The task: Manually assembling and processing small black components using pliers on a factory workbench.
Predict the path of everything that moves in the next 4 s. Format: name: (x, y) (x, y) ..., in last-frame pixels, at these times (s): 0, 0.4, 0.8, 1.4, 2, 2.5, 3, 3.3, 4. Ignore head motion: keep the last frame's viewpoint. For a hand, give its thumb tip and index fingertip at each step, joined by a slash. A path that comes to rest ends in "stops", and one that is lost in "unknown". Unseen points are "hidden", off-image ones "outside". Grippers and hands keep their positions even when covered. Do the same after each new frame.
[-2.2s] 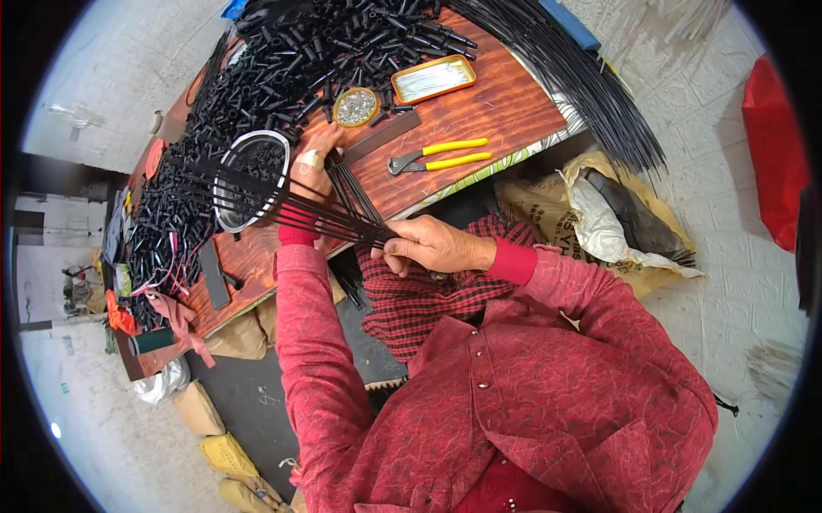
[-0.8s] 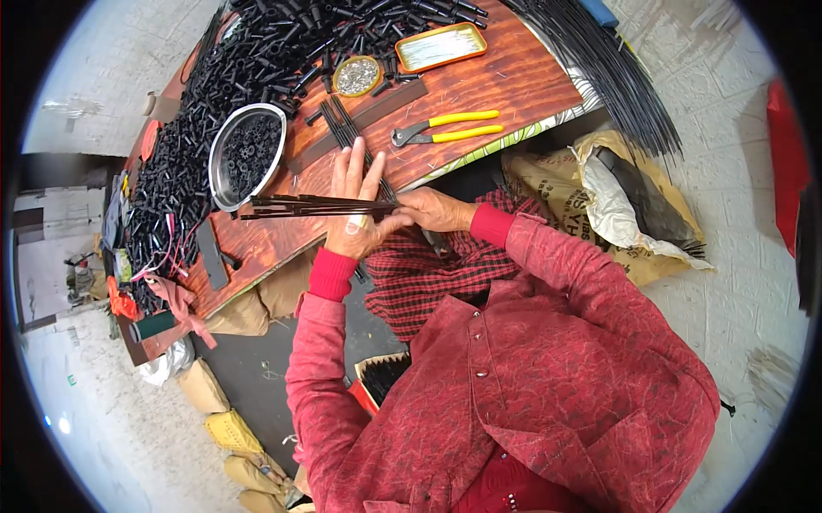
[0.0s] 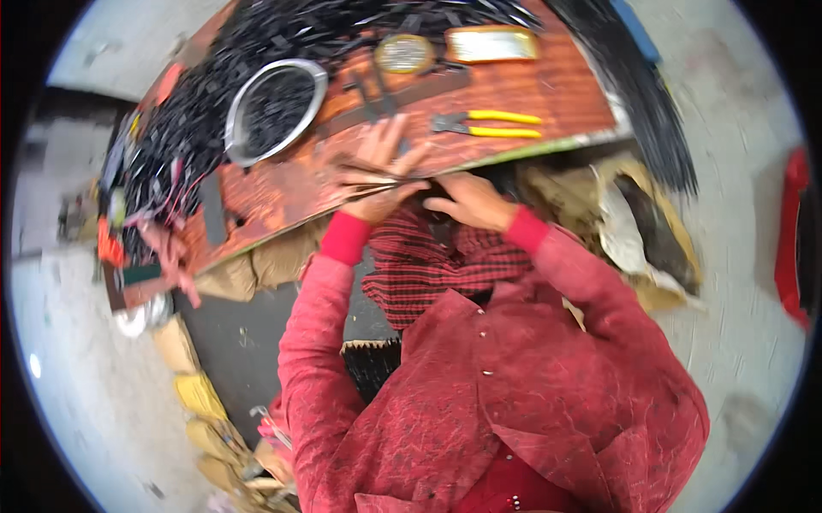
bundle of black umbrella ribs: (401, 182) (432, 154) (446, 147) (448, 148) (409, 159) (394, 174) (391, 159) (398, 159) (408, 156)
left hand: (423, 185)/(435, 144) (441, 180)/(435, 145) (449, 163)/(435, 137) (451, 173)/(434, 139) (429, 189)/(411, 129) (384, 171)/(386, 139) (380, 169)/(388, 142) (397, 182)/(404, 165) (405, 171)/(410, 155)
right hand: (433, 204)/(432, 175) (429, 190)/(422, 178) (425, 170)/(419, 166) (421, 175)/(415, 170) (409, 188)/(408, 168) (400, 191)/(409, 174) (400, 188)/(416, 164) (407, 195)/(403, 172) (413, 189)/(422, 172)

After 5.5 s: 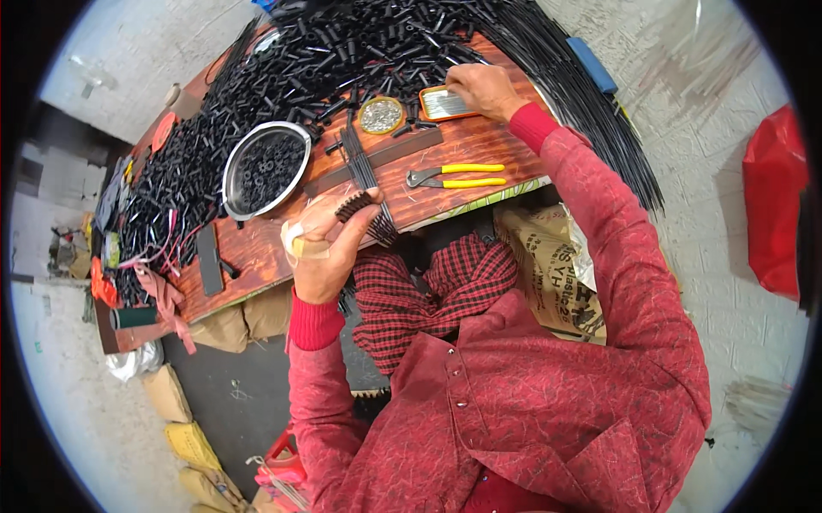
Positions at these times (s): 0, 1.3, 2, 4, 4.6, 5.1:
bundle of black umbrella ribs: (376, 218) (377, 228) (379, 231) (382, 204) (405, 193) (412, 192)
thin silver wire: hidden (375, 194) (366, 204) (349, 165) hidden hidden
left hand: (370, 212)/(370, 195) (378, 213)/(376, 198) (381, 216)/(379, 205) (413, 231)/(409, 186) (425, 227)/(401, 183) (433, 225)/(405, 186)
right hand: (448, 87)/(452, 85) (400, 182)/(386, 176) (390, 196)/(377, 185) (398, 179)/(382, 148) (421, 189)/(398, 152) (403, 200)/(394, 200)

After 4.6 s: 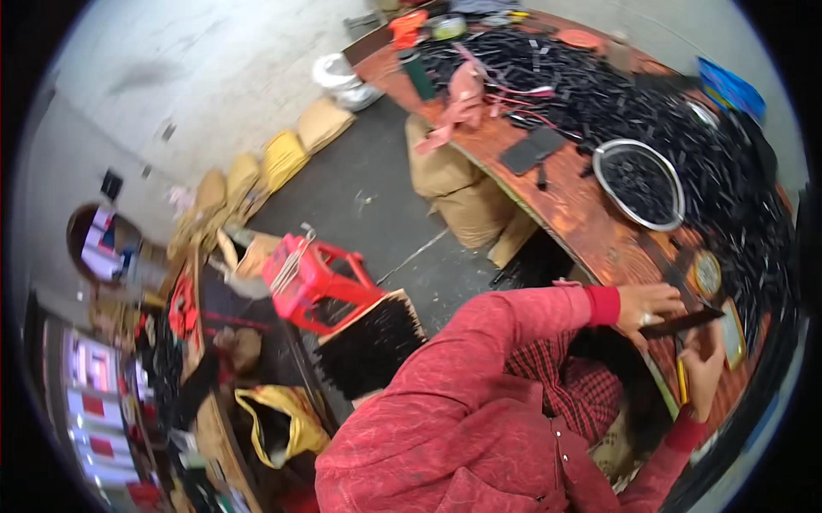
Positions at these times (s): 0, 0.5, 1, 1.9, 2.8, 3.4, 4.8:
bundle of black umbrella ribs: (668, 327) (665, 330) (661, 337) (617, 323) (635, 322) (629, 326) (630, 331)
thin silver wire: hidden hidden (685, 337) (603, 314) (593, 322) (587, 339) (588, 381)
left hand: (638, 352)/(671, 319) (638, 356)/(664, 320) (637, 354)/(673, 319) (637, 319)/(662, 303) (626, 344)/(668, 302) (627, 342)/(665, 302) (633, 347)/(667, 304)
right hand: (681, 343)/(699, 310) (660, 326)/(658, 319) (653, 338)/(655, 326) (629, 333)/(633, 319) (725, 325)/(726, 322) (721, 323)/(723, 323) (697, 264)/(694, 255)

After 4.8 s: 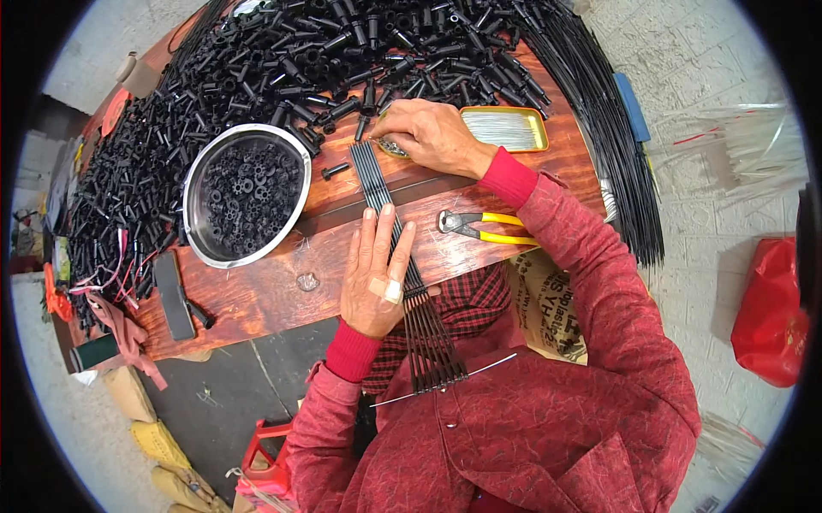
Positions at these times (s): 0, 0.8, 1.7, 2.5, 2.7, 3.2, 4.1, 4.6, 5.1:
bundle of black umbrella ribs: (415, 292) (416, 292) (416, 293) (416, 292) (415, 293) (415, 293) (417, 293) (418, 291) (425, 328)
thin silver wire: (443, 383) (441, 389) (448, 385) (449, 390) (448, 390) (447, 391) (466, 401) (444, 354) (433, 425)
thin silver wire: (366, 140) (367, 140) (362, 138) (364, 140) (360, 141) (358, 142) (354, 142) (374, 123) (474, 151)
right hand: (391, 136)/(378, 135) (389, 138)/(378, 135) (380, 135)/(375, 130) (382, 137)/(371, 135) (380, 136)/(368, 132) (377, 135)/(364, 134) (375, 135)/(360, 136) (407, 128)/(390, 118) (497, 149)/(489, 141)

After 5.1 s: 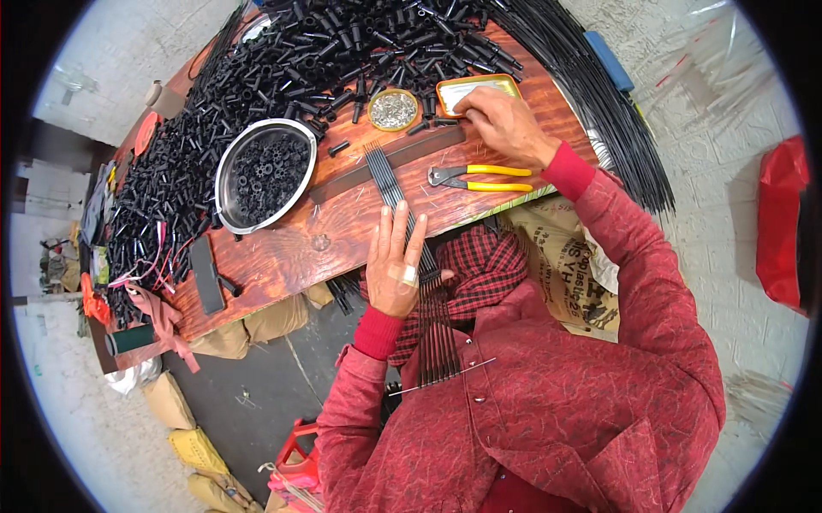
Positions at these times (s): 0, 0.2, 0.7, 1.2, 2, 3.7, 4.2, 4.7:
thin silver wire: (442, 380) (440, 385) (440, 396) (454, 398) (462, 410) hidden (468, 418) hidden
thin silver wire: hidden hidden hidden hidden (391, 133) (378, 151) stops
right hand: (471, 111)/(463, 106) (475, 96)/(473, 92) (470, 95)/(473, 92) (470, 93)/(473, 91) (409, 125)/(403, 126) (388, 139)/(385, 138) stops

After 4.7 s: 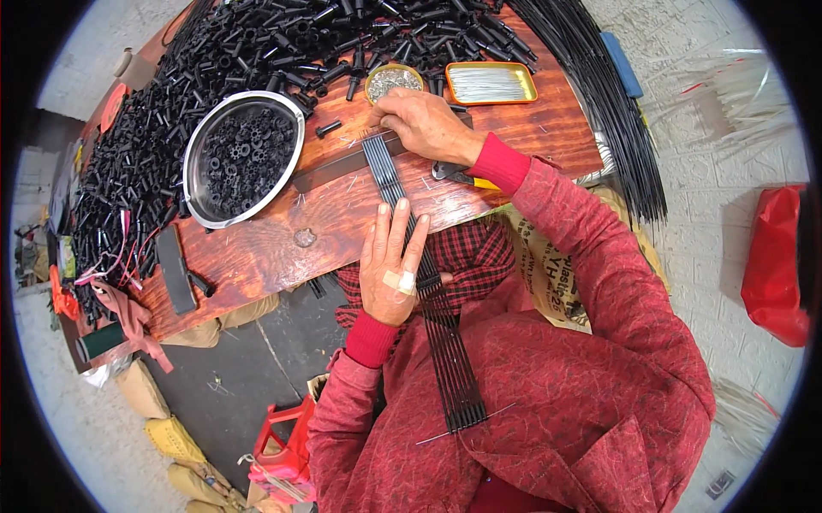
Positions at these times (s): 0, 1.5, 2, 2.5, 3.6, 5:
thin silver wire: hidden (466, 428) (466, 428) (465, 429) (466, 428) (455, 443)
right hand: (385, 122)/(378, 122) (383, 121)/(373, 122) (385, 120)/(375, 122) (385, 119)/(374, 122) (387, 116)/(368, 110) (402, 124)/(365, 125)

